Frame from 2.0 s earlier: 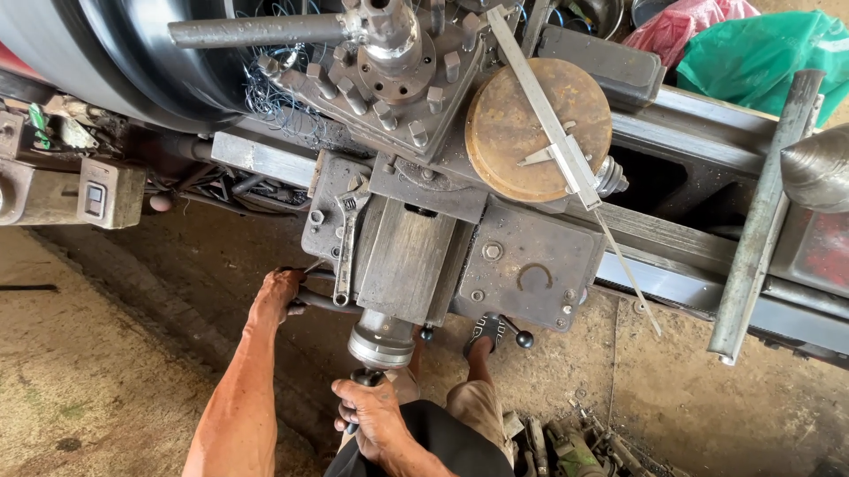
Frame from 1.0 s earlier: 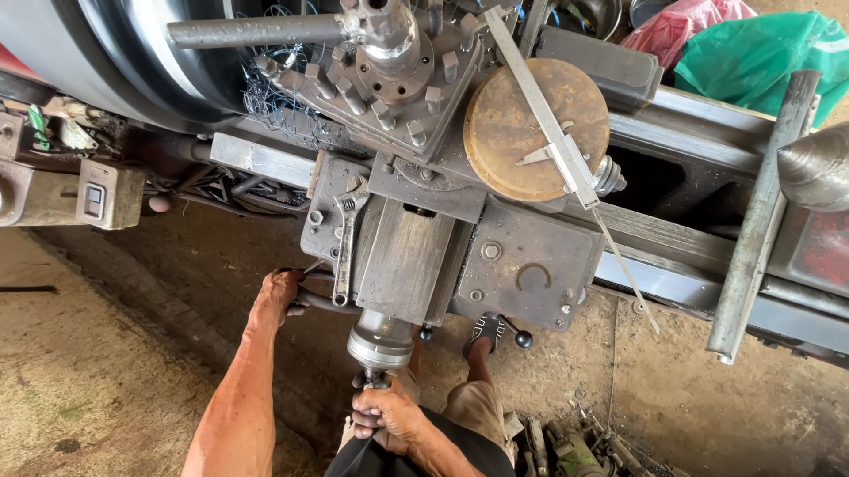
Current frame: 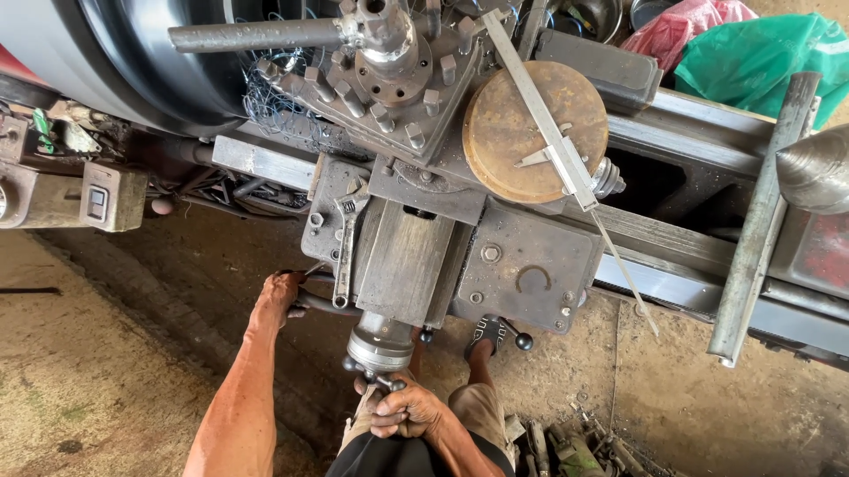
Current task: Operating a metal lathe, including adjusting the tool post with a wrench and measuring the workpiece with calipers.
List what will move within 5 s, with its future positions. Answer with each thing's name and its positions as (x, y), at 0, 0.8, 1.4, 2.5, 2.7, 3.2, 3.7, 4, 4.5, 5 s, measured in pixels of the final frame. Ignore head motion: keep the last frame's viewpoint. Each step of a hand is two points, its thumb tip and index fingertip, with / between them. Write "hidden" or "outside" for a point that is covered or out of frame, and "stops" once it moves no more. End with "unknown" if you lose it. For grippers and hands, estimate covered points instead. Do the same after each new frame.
steel vernier caliper: (558, 150) (558, 150) (558, 150) (558, 150) (558, 150) (558, 150) (572, 140) (693, 184) (492, 314) (451, 248)
left hand: (294, 310)/(304, 277) (297, 297)/(309, 279) (299, 278)/(309, 277) (299, 280)/(311, 277) (297, 299)/(309, 279) (303, 278)/(309, 279) (299, 276)/(305, 279) (302, 281)/(307, 277) (297, 272)/(303, 275) (312, 281)/(307, 275)
right hand: (378, 411)/(359, 393) (392, 406)/(354, 392) (397, 407)/(348, 392) (372, 410)/(348, 395) (355, 397)/(349, 392) (346, 452)/(355, 430) (576, 170)/(612, 154) (684, 219)/(714, 216) (505, 344)/(520, 319) (426, 317)/(453, 306)

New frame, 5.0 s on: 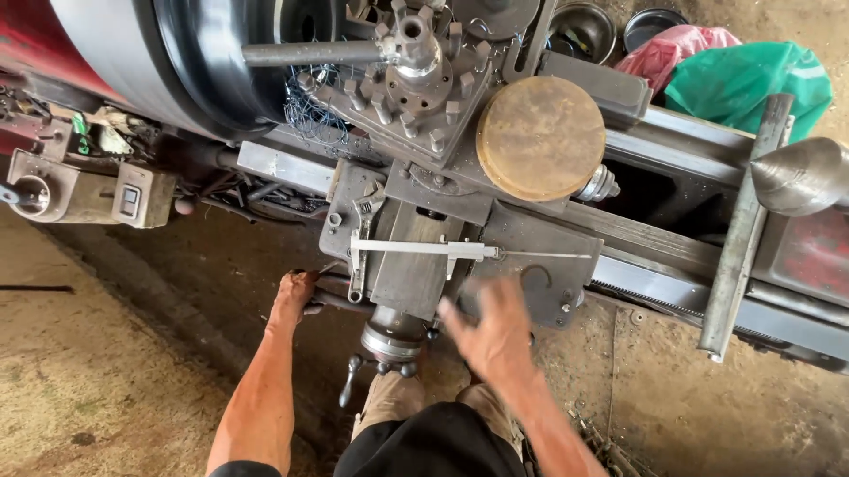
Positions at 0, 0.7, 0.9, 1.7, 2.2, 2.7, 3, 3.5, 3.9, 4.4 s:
left hand: (320, 280)/(316, 275) (309, 272)/(308, 276) (310, 278)/(314, 278) (311, 276)/(317, 278) (311, 277)/(318, 280) (294, 277)/(300, 277) (291, 284)/(288, 288) (292, 270)/(309, 299) (293, 271)/(309, 306) (293, 272)/(310, 307)
right hand: (435, 305)/(459, 298) (393, 369)/(380, 363) (410, 364)/(371, 359) (405, 362)/(351, 350) (397, 367)/(356, 349) (396, 369)/(360, 349) (393, 370)/(363, 349) (385, 368)/(366, 345) (377, 367)/(370, 346) (366, 365)/(369, 351)

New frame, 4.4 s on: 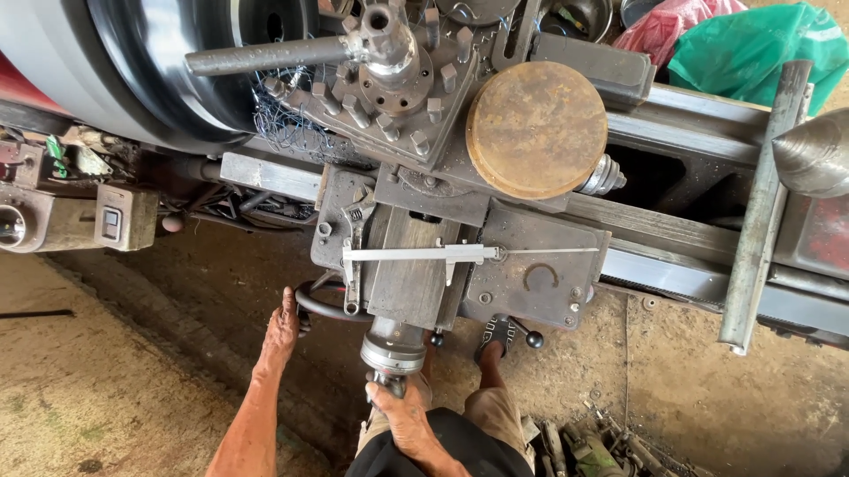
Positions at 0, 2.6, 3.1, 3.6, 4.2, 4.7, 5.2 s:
steel vernier caliper: (456, 253) (456, 253) (456, 253) (456, 253) (550, 332) (639, 324) (620, 299)
adjustable wrench: (354, 252) (354, 252) (354, 252) (354, 252) (388, 270) (381, 294) (327, 253)
steel crank handle with round dial: (385, 378) (440, 385) stops
red-spoked handwheel with dark rim: (333, 298) (381, 307) stops
tangle of blue metal shavings: (287, 118) (287, 118) (287, 118) (287, 118) (287, 118) (287, 118) (320, 149)
left hand: (290, 288)/(311, 322) (371, 347)/(355, 364) (18, 201)/outside (121, 211)/(80, 235) (400, 288)/(401, 283) (391, 308)/(386, 293) (350, 244)/(362, 248)

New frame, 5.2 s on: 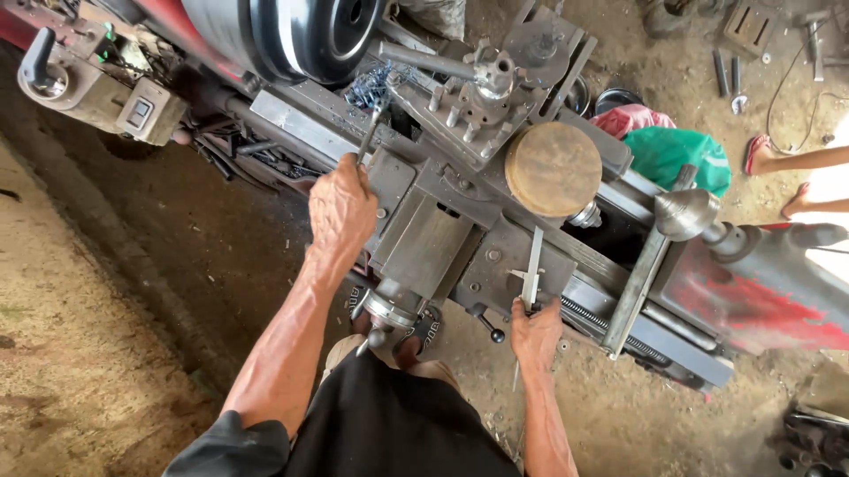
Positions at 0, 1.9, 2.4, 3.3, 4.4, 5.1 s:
adjustable wrench: (367, 140) hidden (325, 239) (303, 228) (352, 99) (367, 110)
left hand: (358, 170)/(363, 178) outside (323, 274)/(311, 299) (276, 243)/(283, 266) (302, 91)/(309, 100) (327, 115)/(328, 86)
right hand: (517, 297)/(538, 300) (530, 286)/(549, 290) (522, 91)/(538, 84) outside (430, 49)/(444, 32) (431, 33)/(444, 38)

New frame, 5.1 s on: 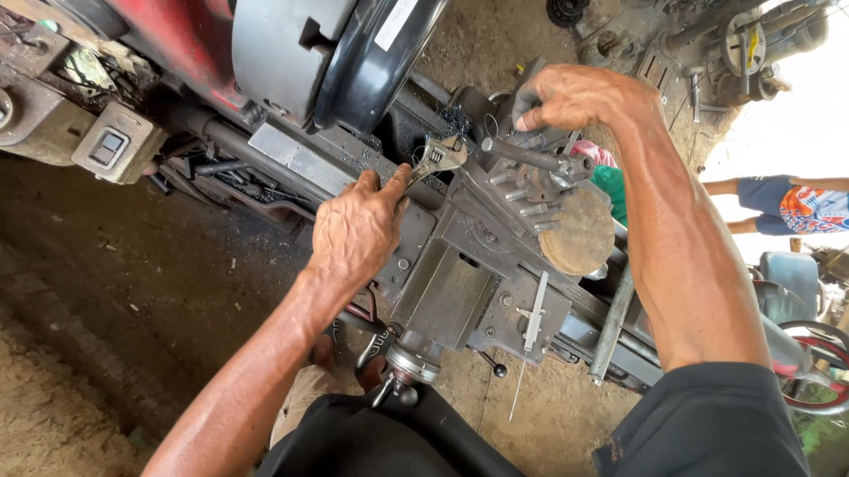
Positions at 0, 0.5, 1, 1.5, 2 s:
left hand: (406, 197)/(402, 164) (410, 196)/(386, 209) (423, 194)/(418, 215) (421, 197)/(423, 214) (376, 163)/(389, 173)
right hand: (519, 127)/(521, 126) (539, 10)/outside (514, 129)/(508, 97) (506, 120)/(501, 90) (427, 155)/(418, 163)

